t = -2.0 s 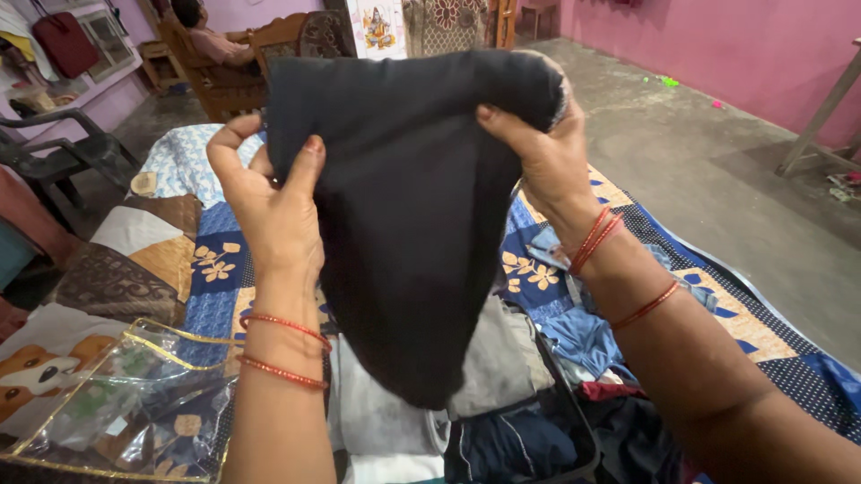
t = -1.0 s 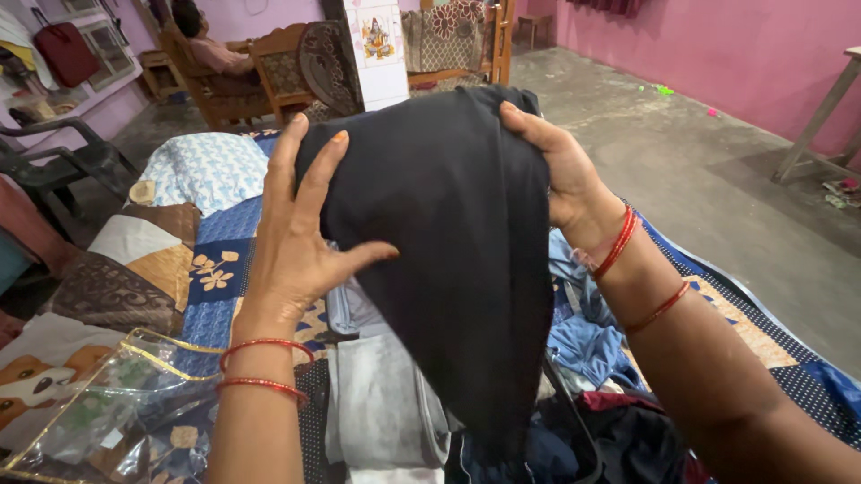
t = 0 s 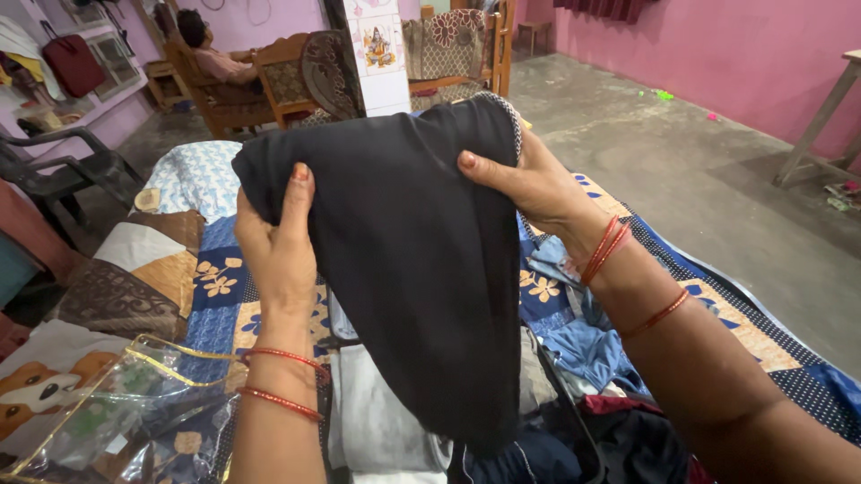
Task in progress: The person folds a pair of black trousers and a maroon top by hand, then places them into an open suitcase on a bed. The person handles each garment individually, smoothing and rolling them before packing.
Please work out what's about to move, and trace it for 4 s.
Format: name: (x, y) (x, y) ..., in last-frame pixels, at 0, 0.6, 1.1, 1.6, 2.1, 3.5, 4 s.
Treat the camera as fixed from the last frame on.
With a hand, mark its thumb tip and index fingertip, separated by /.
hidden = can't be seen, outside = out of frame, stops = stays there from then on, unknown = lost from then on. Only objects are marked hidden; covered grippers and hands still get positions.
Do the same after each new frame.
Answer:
black trousers: (410, 242) (404, 216) (410, 225) (417, 236) (433, 216) (439, 212) (419, 212)
left hand: (302, 172)/(287, 155) (307, 175)/(267, 155) (320, 168)/(278, 147) (319, 159)/(308, 151) (385, 228)/(294, 125) (310, 167)/(299, 173) (318, 167)/(293, 186)
right hand: (463, 160)/(462, 114) (466, 157)/(484, 85) (461, 175)/(487, 60) (447, 176)/(471, 84) (490, 128)/(476, 121) (471, 159)/(492, 103) (476, 175)/(497, 103)

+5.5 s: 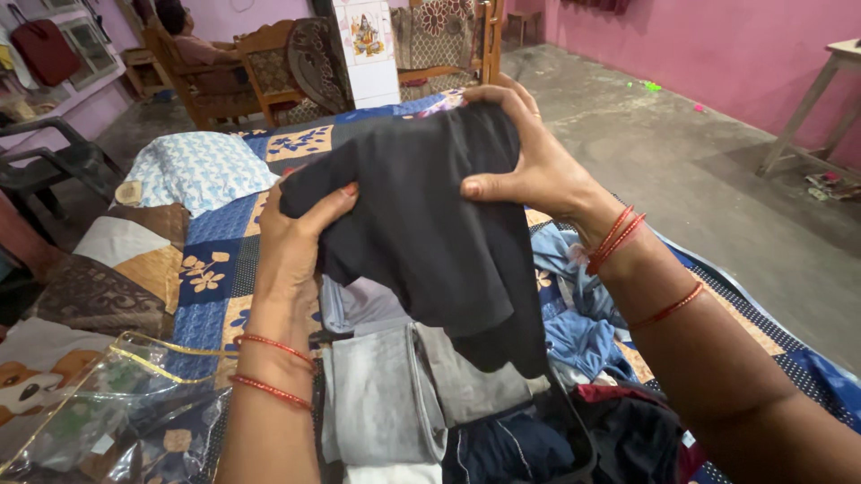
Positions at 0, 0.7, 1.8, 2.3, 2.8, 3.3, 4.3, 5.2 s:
black trousers: (424, 215) (427, 210) (437, 219) (393, 175) (383, 170) (414, 191) (423, 210) (435, 224)
left hand: (353, 192)/(337, 168) (388, 210)/(310, 137) (421, 253)/(383, 131) (399, 189)/(349, 154) (394, 188)/(334, 158) (414, 183)/(405, 162) (401, 209)/(397, 183) (403, 225)/(400, 188)
right hand: (463, 191)/(471, 92) (475, 166)/(479, 116) (458, 208)/(448, 114) (442, 175)/(480, 57) (419, 181)/(424, 158) (448, 167)/(413, 155) (485, 122)/(441, 115) (480, 139)/(453, 125)

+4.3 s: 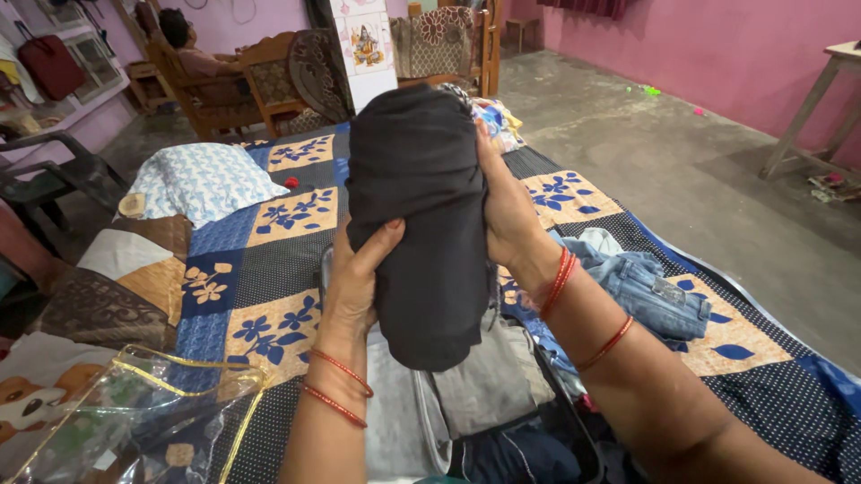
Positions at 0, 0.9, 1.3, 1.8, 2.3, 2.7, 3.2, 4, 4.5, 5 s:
black trousers: (421, 222) (433, 235) (410, 222) (384, 211) (404, 227) (408, 223) (415, 230) (402, 222) (413, 203) (436, 191)
left hand: (399, 222)/(395, 195) (401, 238)/(397, 199) (374, 217)/(372, 188) (377, 209)/(343, 181) (391, 229)/(395, 204) (388, 220)/(396, 207) (399, 236)/(395, 199) (398, 230)/(387, 203) (403, 213)/(382, 174) (355, 237)/(363, 242)
right hand: (483, 132)/(438, 126) (478, 149)/(450, 135) (529, 134)/(496, 119) (455, 192)/(439, 185) (446, 199)/(433, 185) (457, 198)/(441, 193) (456, 208)/(430, 213) (446, 195)/(431, 185) (422, 253)/(426, 172) (435, 231)/(451, 166)

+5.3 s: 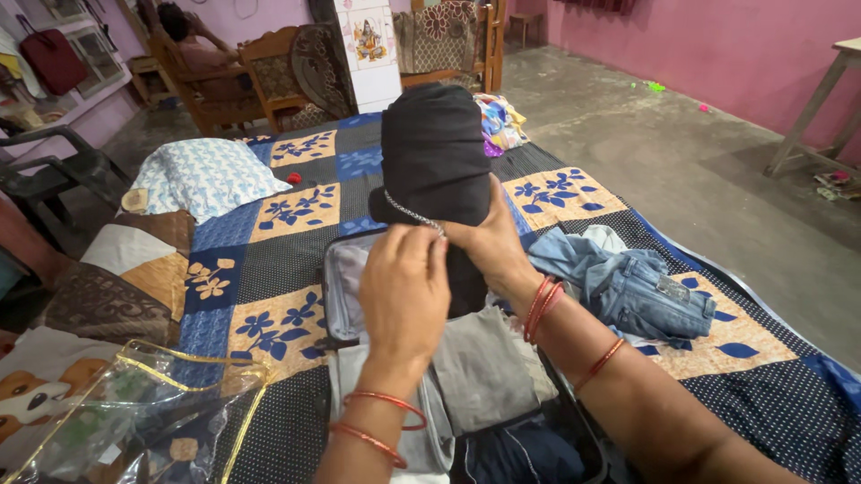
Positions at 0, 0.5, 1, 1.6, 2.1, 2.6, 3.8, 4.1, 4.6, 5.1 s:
black trousers: (435, 181) (423, 179) (421, 177) (421, 186) (419, 213) (437, 231) (532, 326) (549, 370) (543, 449) (519, 445)
left hand: (440, 239)/(433, 239) (467, 246)/(473, 216) (469, 244)/(474, 214) (461, 215)/(382, 177) (431, 246)/(416, 207) (443, 255)/(424, 211) (524, 336)/(500, 279) (535, 385)/(526, 335) outside/(538, 431) outside/(514, 428)
right hand: (431, 224)/(461, 170) (471, 217)/(455, 218) (478, 195)/(444, 210) (478, 186)/(454, 173) (460, 235)/(450, 192) (480, 245)/(447, 216) (524, 349)/(518, 331) (542, 395)/(539, 382) (539, 459)/(528, 449) (527, 466)/(517, 472)

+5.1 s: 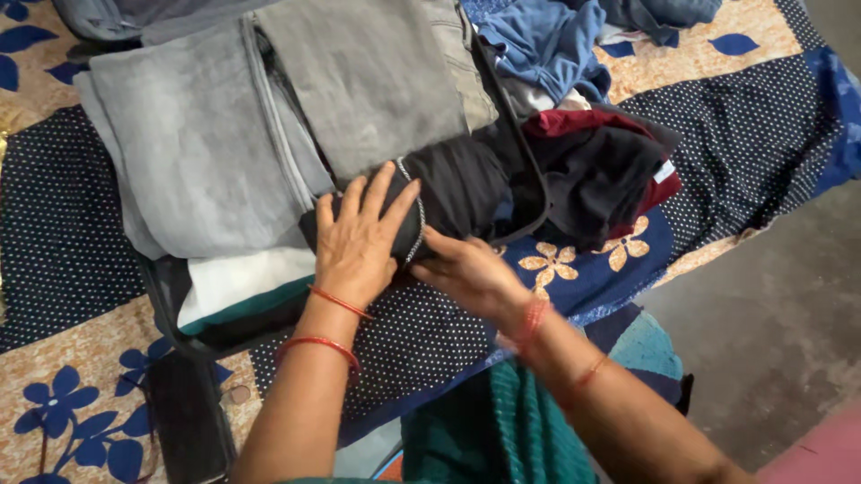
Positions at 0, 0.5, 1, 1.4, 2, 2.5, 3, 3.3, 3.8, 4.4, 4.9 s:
black trousers: (424, 202) (399, 214) (382, 219) (396, 214) (396, 205) (396, 206) (399, 206) (417, 211) (371, 216) (397, 203) (397, 203)
left hand: (387, 261)/(415, 182) (378, 234)/(390, 173) (372, 268)/(369, 186) (415, 251)/(391, 182) (403, 261)/(382, 189) (404, 260)/(379, 191) (416, 250)/(379, 179) (422, 235)/(406, 160) (421, 234)/(418, 165) (527, 141)/(544, 86) (585, 123)/(595, 95)
right hand: (432, 227)/(419, 231) (444, 254)/(398, 175) (403, 264)/(379, 189) (411, 246)/(400, 175) (419, 248)/(417, 171) (419, 246)/(419, 166) (422, 242)/(418, 162) (427, 225)/(421, 159) (430, 221)/(433, 161) (546, 140)/(561, 71) (599, 171)/(620, 113)

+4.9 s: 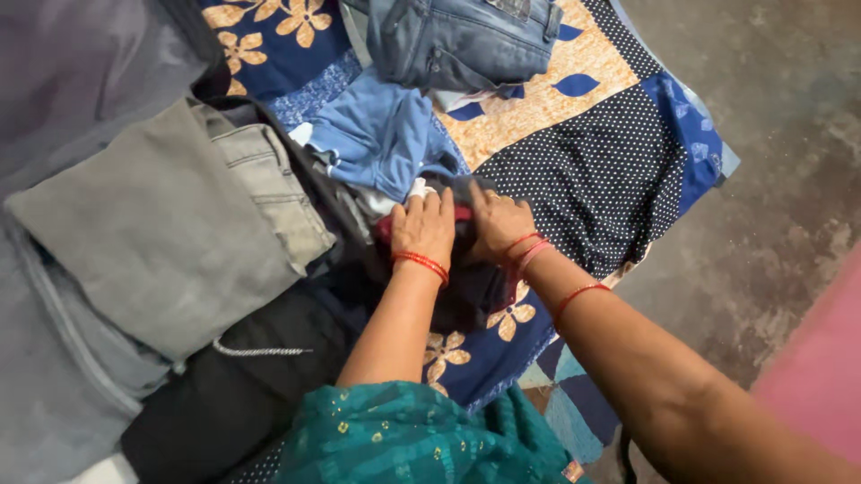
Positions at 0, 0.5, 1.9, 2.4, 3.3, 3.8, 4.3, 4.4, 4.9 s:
maroon top: (460, 215) (462, 225) (40, 173) outside outside outside stops
dark grey folded garment: (464, 269) (469, 282) (40, 245) (34, 247) (104, 213) (80, 237) outside outside (104, 215)
left hand: (439, 220)/(442, 189) (440, 231)/(448, 206) (148, 292)/(66, 211) (122, 291)/outside (126, 256)/(56, 210) (63, 225)/(4, 157) outside outside (149, 296)/(127, 267)
right hand: (467, 260)/(474, 196) (464, 270)/(479, 237) (139, 255)/(188, 198) (114, 271)/(178, 170) (158, 176)/(116, 105) (124, 210)/(90, 154) outside outside (191, 259)/(150, 238)

